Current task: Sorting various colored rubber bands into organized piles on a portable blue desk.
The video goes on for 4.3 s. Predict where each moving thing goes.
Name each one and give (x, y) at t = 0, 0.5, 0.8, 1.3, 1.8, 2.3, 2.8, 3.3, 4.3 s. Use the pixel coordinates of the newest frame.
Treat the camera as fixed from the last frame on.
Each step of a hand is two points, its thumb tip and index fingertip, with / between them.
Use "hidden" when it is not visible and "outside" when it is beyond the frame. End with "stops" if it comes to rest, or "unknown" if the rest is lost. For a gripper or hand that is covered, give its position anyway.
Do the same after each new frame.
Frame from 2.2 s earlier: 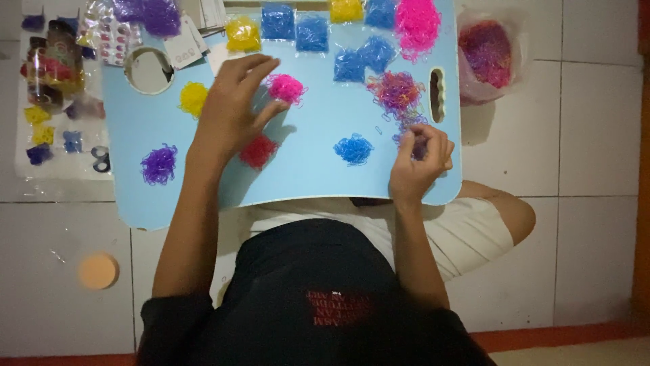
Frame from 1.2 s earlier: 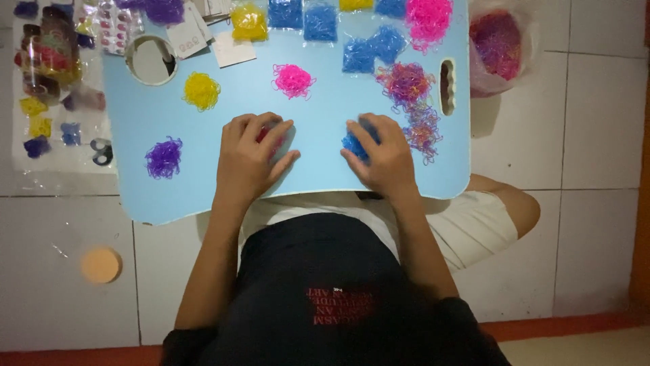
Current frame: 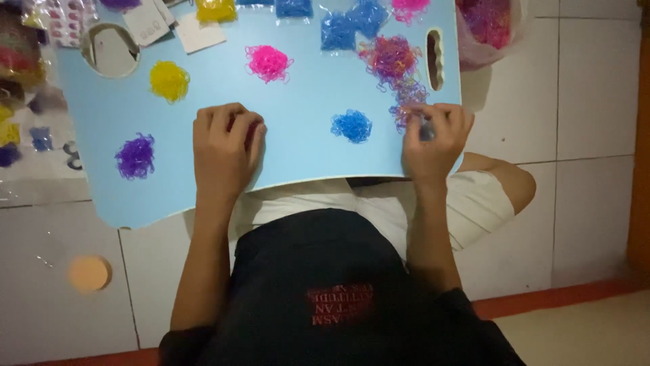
small red rubber band: hidden (432, 111) (435, 120) (334, 137) (275, 142) (237, 126) hidden hidden hidden
left hand: (262, 122)/(258, 122) (262, 122)/(253, 115) (222, 126)/(217, 101) (266, 143)/(258, 124) (269, 143)/(269, 144) (238, 123)/(237, 126) (239, 127)/(237, 128) (264, 143)/(254, 124) (231, 139)/(232, 137)
right hand: (418, 114)/(411, 112) (436, 117)/(435, 108) (439, 118)/(437, 121) (335, 136)/(333, 138) (278, 145)/(276, 139) (370, 94)/(367, 93) (387, 93)/(389, 96) (345, 120)/(348, 120) (277, 147)/(276, 137)

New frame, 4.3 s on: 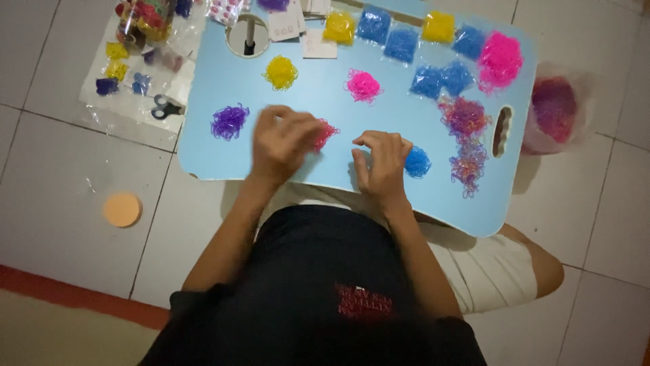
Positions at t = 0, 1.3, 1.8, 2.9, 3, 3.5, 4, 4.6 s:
small yellow rubber band: hidden hidden hidden (493, 141) (495, 139) (407, 151) (386, 138) (282, 56)
left hand: (322, 129)/(323, 127) (347, 131)/(346, 100) (350, 135)/(345, 114) (350, 132)/(346, 112) (350, 134)/(346, 114) (402, 157)/(411, 141) (383, 137)/(388, 134) (276, 57)/(281, 54)
right hand: (353, 150)/(354, 142) (354, 149)/(356, 142) (442, 139)/(443, 136) (495, 142)/(495, 138) (497, 140)/(497, 137) (404, 150)/(413, 149) (402, 148)/(407, 150) (483, 138)/(488, 133)

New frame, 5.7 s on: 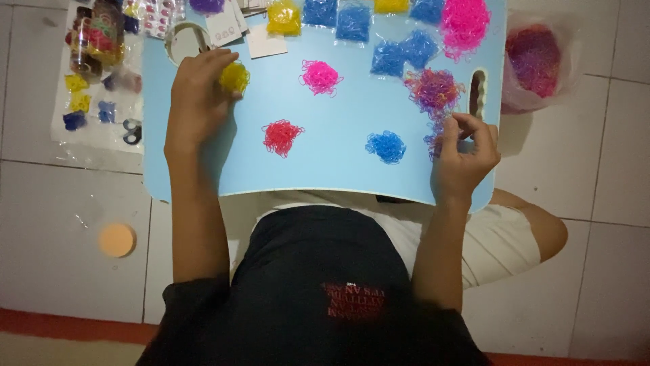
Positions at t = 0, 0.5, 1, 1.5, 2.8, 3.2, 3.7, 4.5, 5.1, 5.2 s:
small pink rubber band: hidden hidden hidden hidden hidden (459, 102) (469, 104) (341, 97) hidden hidden
left hand: (236, 94)/(236, 54) (253, 78)/(242, 47) (319, 150)/(318, 125) (307, 131)/(304, 127) (310, 129)/(301, 120) (309, 128)/(301, 120) (309, 128)/(301, 119) (336, 102)/(338, 100) (333, 77)/(327, 48) (336, 95)/(334, 55)
right hand: (453, 118)/(455, 112) (468, 122)/(471, 114) (478, 121)/(483, 114) (478, 124)/(479, 116) (468, 109)/(472, 103) (460, 104)/(464, 102) (472, 103)/(469, 105) (380, 145)/(381, 139) (403, 141)/(406, 137) (402, 141)/(404, 136)

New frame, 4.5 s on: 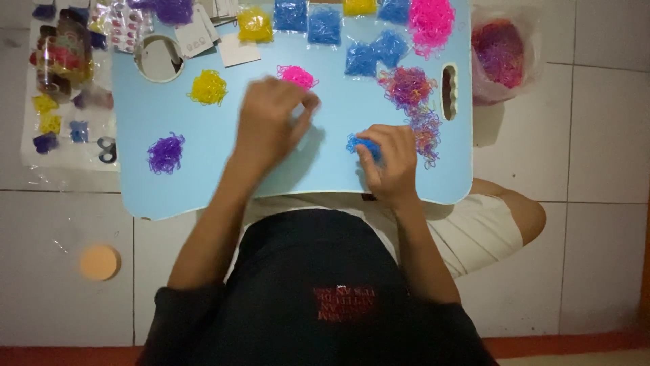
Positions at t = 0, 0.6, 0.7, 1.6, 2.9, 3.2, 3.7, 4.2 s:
left hand: (311, 105)/(313, 103) (307, 80)/(298, 52) (311, 98)/(306, 58) (322, 101)/(284, 40) (297, 111)/(306, 61) (296, 91)/(307, 58) (315, 103)/(304, 44) (391, 150)/(390, 129)
right hand: (357, 144)/(358, 138) (380, 138)/(382, 134) (378, 139)/(380, 133) (375, 142)/(378, 136) (374, 142)/(377, 139) (373, 142)/(376, 139) (429, 141)/(423, 131) (446, 150)/(454, 149)

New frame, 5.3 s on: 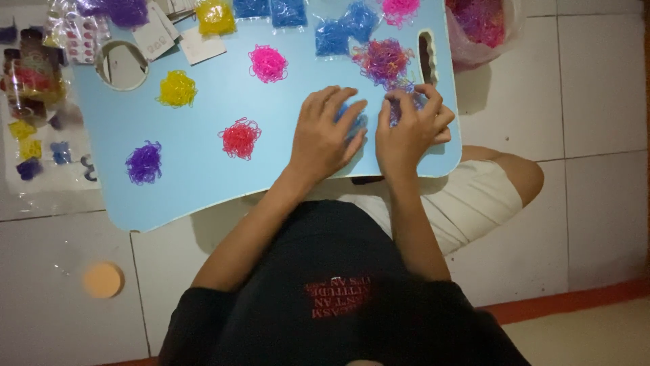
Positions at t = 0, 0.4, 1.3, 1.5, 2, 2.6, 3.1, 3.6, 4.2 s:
small red rubber band: hidden hidden hidden hidden hidden hidden (417, 92) (421, 91) (269, 133)
left hand: (366, 126)/(365, 102) (344, 145)/(339, 89) (312, 109)/(318, 80) (310, 113)/(313, 93) (264, 137)/(250, 115) (256, 123)/(246, 106) (256, 122)/(247, 106) (254, 122)/(244, 105) (265, 135)/(267, 130)
right hand: (390, 104)/(391, 102) (391, 100)/(389, 102) (328, 134)/(340, 95) (317, 129)/(312, 105) (325, 114)/(324, 112) (425, 88)/(422, 83) (420, 92)/(416, 89) (422, 92)/(422, 89) (272, 133)/(272, 131)

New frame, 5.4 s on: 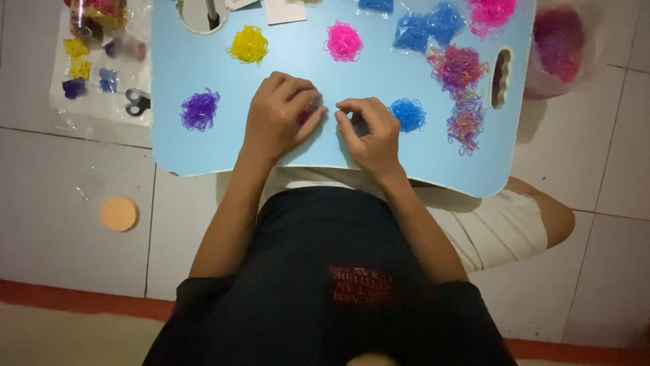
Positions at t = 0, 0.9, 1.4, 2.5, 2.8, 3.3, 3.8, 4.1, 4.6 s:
small purple rubber band: hidden hidden (474, 151) (272, 110) (187, 94) hidden hidden hidden hidden
left hand: (324, 106)/(318, 98) (337, 125)/(327, 82) (338, 121)/(328, 83) (268, 111)/(270, 111) (179, 89)/(185, 90) (232, 100)/(219, 89) (304, 68)/(308, 65) (304, 65)/(309, 65) (311, 68)/(310, 63)
right hand: (339, 111)/(337, 107) (447, 118)/(444, 114) (476, 155)/(483, 149) (349, 131)/(352, 126) (347, 130)/(349, 126) (345, 131)/(348, 126) (347, 131)/(348, 130) (367, 123)/(368, 121) (472, 106)/(480, 99)

